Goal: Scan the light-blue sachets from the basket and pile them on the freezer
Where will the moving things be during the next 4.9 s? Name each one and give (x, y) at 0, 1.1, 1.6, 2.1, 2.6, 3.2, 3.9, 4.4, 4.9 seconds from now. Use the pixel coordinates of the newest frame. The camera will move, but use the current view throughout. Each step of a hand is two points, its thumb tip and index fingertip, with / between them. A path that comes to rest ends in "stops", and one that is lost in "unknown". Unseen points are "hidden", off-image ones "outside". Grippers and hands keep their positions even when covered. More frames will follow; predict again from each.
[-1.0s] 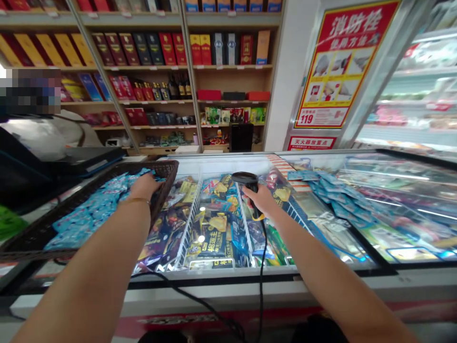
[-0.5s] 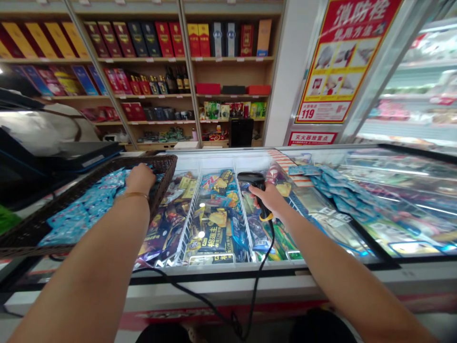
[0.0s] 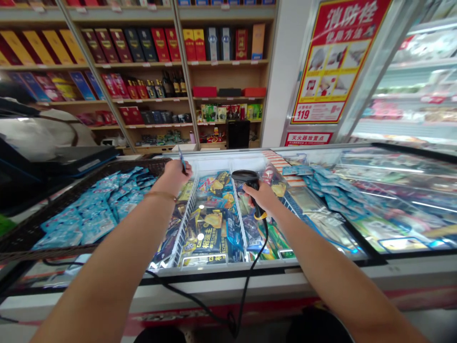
black corded barcode scanner: (251, 186) (246, 186) (245, 187) (248, 186) (335, 181) (370, 184) (247, 183) (252, 190) (250, 190)
light-blue sachet: (182, 162) (212, 172) (213, 173) (215, 174) (287, 169) hidden hidden hidden hidden
left hand: (180, 157)/(181, 158) (212, 172)/(208, 178) unknown
right hand: (243, 188)/(247, 190) (238, 193)/(245, 194) (239, 194)/(245, 196) (240, 191)/(245, 193) (322, 178)/(327, 182) (353, 182)/(359, 185) (238, 184)/(244, 187) (243, 190)/(248, 193) (241, 193)/(246, 193)

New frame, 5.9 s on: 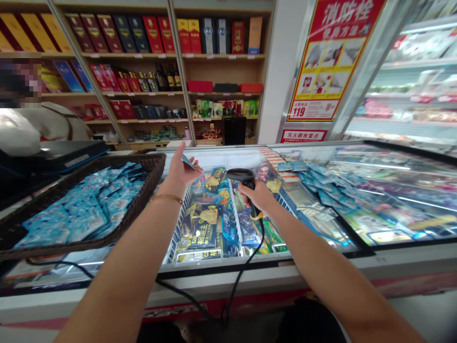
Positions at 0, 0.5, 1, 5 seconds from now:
light-blue sachet: (189, 163) (200, 168) (205, 166) hidden
left hand: (182, 143)/(192, 157) (210, 169)/(204, 170) (210, 170)/(203, 171) (125, 172)/(105, 175)

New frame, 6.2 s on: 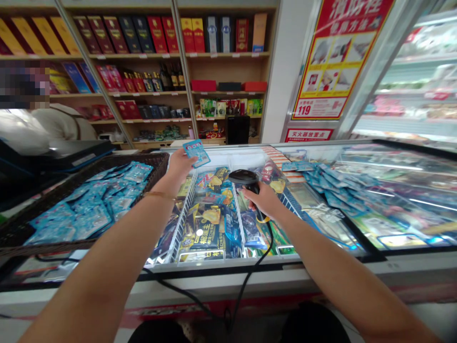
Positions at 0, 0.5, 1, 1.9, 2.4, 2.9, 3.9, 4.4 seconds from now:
black corded barcode scanner: (250, 186) (251, 183) (252, 183) (336, 166) (330, 172) (257, 168) (248, 186) (249, 183)
light-blue sachet: (196, 153) (217, 166) (217, 166) (299, 158) (302, 163) hidden hidden hidden
light-blue sachet: hidden hidden hidden hidden hidden hidden (136, 139) (214, 167)
left hand: (201, 157)/(196, 154) (216, 169)/(210, 170) (216, 171)/(211, 170) (291, 165)/(287, 162) unknown
right hand: (242, 191)/(246, 191) (243, 190)/(248, 191) (245, 189)/(249, 191) (321, 165)/(325, 168) (318, 170)/(322, 174) (248, 171)/(253, 174) (240, 191)/(245, 193) (241, 189)/(246, 191)

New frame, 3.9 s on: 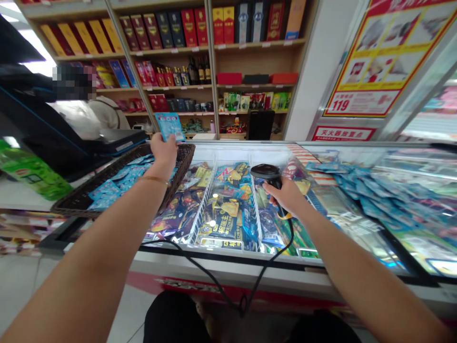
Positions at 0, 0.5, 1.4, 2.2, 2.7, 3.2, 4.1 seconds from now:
black corded barcode scanner: (272, 181) (274, 179) (270, 180) (297, 173) (421, 182) (352, 171) (278, 181)
light-blue sachet: (170, 128) (238, 160) (235, 163) (257, 157) (343, 160) hidden hidden
left hand: (178, 133)/(176, 134) (233, 164)/(232, 165) (233, 168)/(231, 169) (251, 163)/(251, 163) (346, 161)/(337, 160) (286, 157)/(282, 154) (160, 164)/(147, 159)
right hand: (264, 185)/(269, 188) (265, 184)/(270, 186) (261, 188)/(267, 189) (285, 177)/(291, 180) (398, 179)/(403, 184) (335, 172)/(340, 177) (268, 184)/(272, 186)

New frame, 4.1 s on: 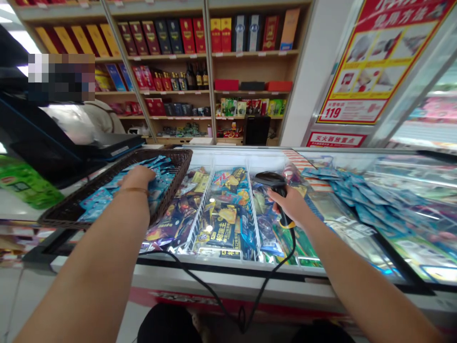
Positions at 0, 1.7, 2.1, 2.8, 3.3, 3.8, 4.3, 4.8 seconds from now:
black corded barcode scanner: (276, 189) (275, 189) (272, 187) (269, 189) (269, 189) (324, 179) (428, 191) (339, 181)
light-blue sachet: hidden hidden (231, 170) (232, 171) (232, 172) (269, 167) (342, 172) hidden
right hand: (266, 192)/(271, 194) (264, 194)/(269, 195) (263, 196)/(270, 197) (262, 197)/(269, 200) (263, 197)/(269, 200) (310, 182)/(317, 186) (408, 188)/(412, 195) (325, 183)/(331, 187)

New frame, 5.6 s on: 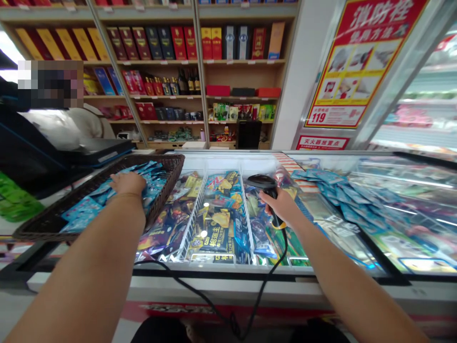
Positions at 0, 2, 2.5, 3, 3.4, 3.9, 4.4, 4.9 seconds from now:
bunch of light-blue sachets: hidden hidden (152, 175) (154, 171) (204, 172) (205, 179) (204, 183) (204, 183)
left hand: (140, 180)/(133, 178) (158, 194)/(149, 181) (145, 189)/(144, 185) (152, 154)/(139, 141) (198, 151)/(196, 141) (215, 182)/(204, 170) (200, 185)/(194, 175) (207, 166)/(201, 163)

